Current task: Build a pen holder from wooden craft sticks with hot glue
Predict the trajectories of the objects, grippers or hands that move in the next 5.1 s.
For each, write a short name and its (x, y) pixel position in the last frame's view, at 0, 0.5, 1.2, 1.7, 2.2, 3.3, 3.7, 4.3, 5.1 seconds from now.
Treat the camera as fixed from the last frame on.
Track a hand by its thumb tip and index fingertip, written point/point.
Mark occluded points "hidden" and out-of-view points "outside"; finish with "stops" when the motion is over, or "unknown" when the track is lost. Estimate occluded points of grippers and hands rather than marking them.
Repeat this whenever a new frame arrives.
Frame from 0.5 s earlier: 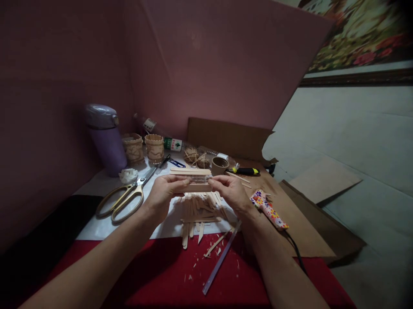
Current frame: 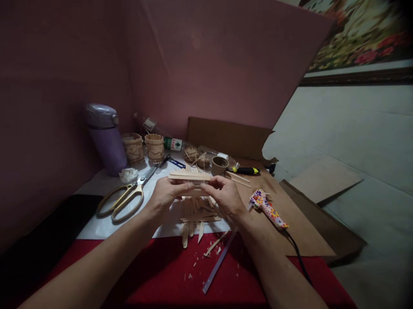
left hand: (198, 184)/(195, 181) (193, 188)/(197, 179) (198, 188)/(201, 178) (201, 190)/(201, 182) (201, 194)/(201, 188) (199, 195)/(200, 187) (194, 190)/(199, 183) (192, 184)/(197, 180) (197, 189)/(201, 180)
right hand: (201, 184)/(207, 189) (206, 180)/(204, 184) (211, 180)/(209, 181) (206, 186)/(205, 189) (202, 188)/(203, 193) (202, 189)/(201, 192) (223, 174)/(221, 174) (217, 176)/(213, 175) (207, 186)/(203, 187)

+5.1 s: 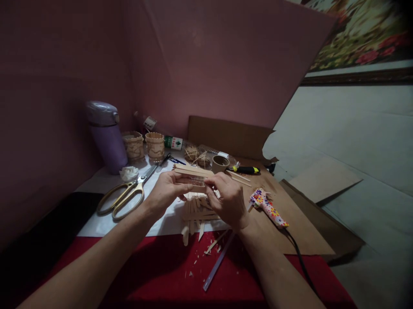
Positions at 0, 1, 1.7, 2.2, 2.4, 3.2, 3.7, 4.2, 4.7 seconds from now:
craft-stick-covered plastic pen holder: (193, 179) (192, 177) (190, 186) stops
left hand: (198, 188)/(202, 178) (192, 179)/(195, 174) (191, 186)/(191, 181) (188, 184)/(190, 182) (190, 185)/(191, 184) (185, 183)/(189, 186) (187, 183)/(188, 185) (185, 184)/(187, 184) (184, 184)/(185, 187)
right hand: (208, 185)/(204, 186) (216, 170)/(216, 172) (204, 180)/(191, 181) (201, 182)/(191, 178) stops

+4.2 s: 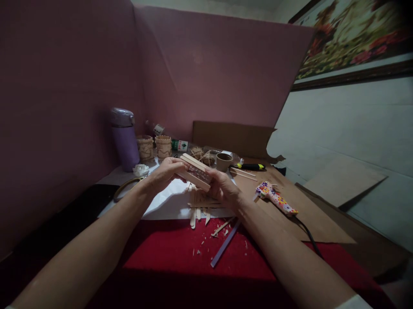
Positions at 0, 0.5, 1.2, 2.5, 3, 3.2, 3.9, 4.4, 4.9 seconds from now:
craft-stick-covered plastic pen holder: (196, 173) (194, 174) (195, 174) (208, 158) (213, 161) (214, 162) (212, 162) (216, 162) (211, 160)
left hand: (190, 171)/(192, 172) (189, 171)/(190, 174) (190, 169)/(191, 172) (197, 169)/(199, 170) (197, 167)/(199, 168) (198, 168)/(199, 170) (196, 173)/(196, 175) (201, 178)/(201, 180) (200, 167)/(195, 170)
right hand: (203, 169)/(195, 167) (203, 170)/(195, 169) (204, 169)/(194, 168) (203, 172)/(206, 160) (204, 171)/(204, 163) (201, 173)/(201, 162) (200, 176)/(200, 163) (210, 168)/(211, 159) (211, 168)/(208, 162)

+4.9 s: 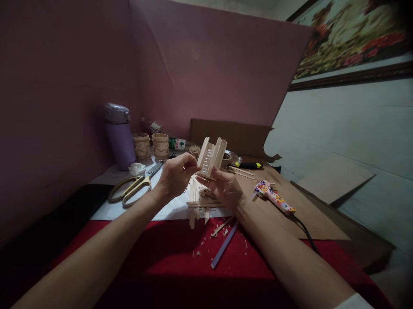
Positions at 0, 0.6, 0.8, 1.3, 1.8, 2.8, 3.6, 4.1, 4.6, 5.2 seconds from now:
craft-stick-covered plastic pen holder: (211, 159) (213, 157) (213, 157) (211, 160) (220, 156) (212, 158) (216, 154) (213, 155) (212, 155) (216, 152)
left hand: (199, 166)/(194, 169) (198, 170)/(199, 171) (197, 171)/(198, 172) (197, 171)/(197, 176) (208, 180)/(210, 184) (197, 171)/(198, 173) (202, 167)/(198, 170) (199, 169)/(200, 170) (197, 171)/(198, 173) (200, 164)/(196, 168)
right hand: (210, 167)/(207, 160) (203, 170)/(205, 160) (204, 170)/(205, 160) (206, 169)/(205, 159) (216, 161)/(215, 155) (205, 169)/(207, 164) (215, 160)/(215, 156) (209, 164)/(210, 162) (208, 165)/(210, 167) (215, 159)/(212, 158)

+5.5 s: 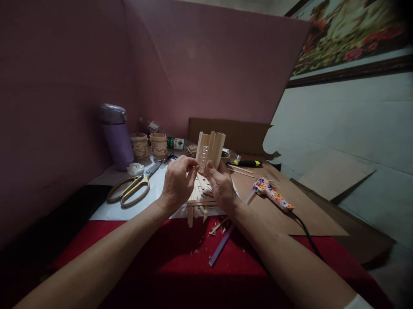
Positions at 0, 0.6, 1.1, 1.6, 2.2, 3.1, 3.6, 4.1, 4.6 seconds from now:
craft-stick-covered plastic pen holder: (210, 152) (208, 156) (213, 153) (208, 154) (208, 155) (208, 154) (204, 156) (202, 156) (208, 152)
right hand: (208, 161)/(207, 159) (205, 163)/(206, 162) (212, 158)/(212, 158) (207, 162)/(207, 162) (204, 164)/(208, 166) (208, 162)/(206, 160) (201, 165)/(205, 165) (197, 168)/(204, 162) (210, 160)/(209, 160)

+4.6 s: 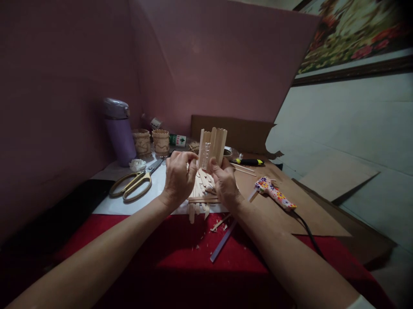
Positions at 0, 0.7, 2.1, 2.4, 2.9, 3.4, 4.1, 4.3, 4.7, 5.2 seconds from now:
craft-stick-covered plastic pen holder: (212, 149) (207, 153) (205, 155) (206, 156) (213, 154) (208, 154) (207, 156) (208, 155) (207, 155) (199, 156)
left hand: (197, 161)/(199, 163) (194, 162)/(196, 164) (194, 162)/(195, 164) (194, 164)/(196, 165) (195, 159)/(194, 163) (205, 165)/(195, 167) (206, 168)/(199, 171) (205, 167)/(199, 171) (204, 168)/(198, 171) (202, 158)/(194, 155)
right hand: (213, 157)/(212, 157) (203, 164)/(208, 161) (202, 165)/(208, 162) (203, 163)/(207, 165) (213, 157)/(213, 158) (211, 158)/(208, 161) (212, 156)/(204, 162) (214, 155)/(205, 160) (211, 157)/(205, 161) (207, 159)/(198, 159)

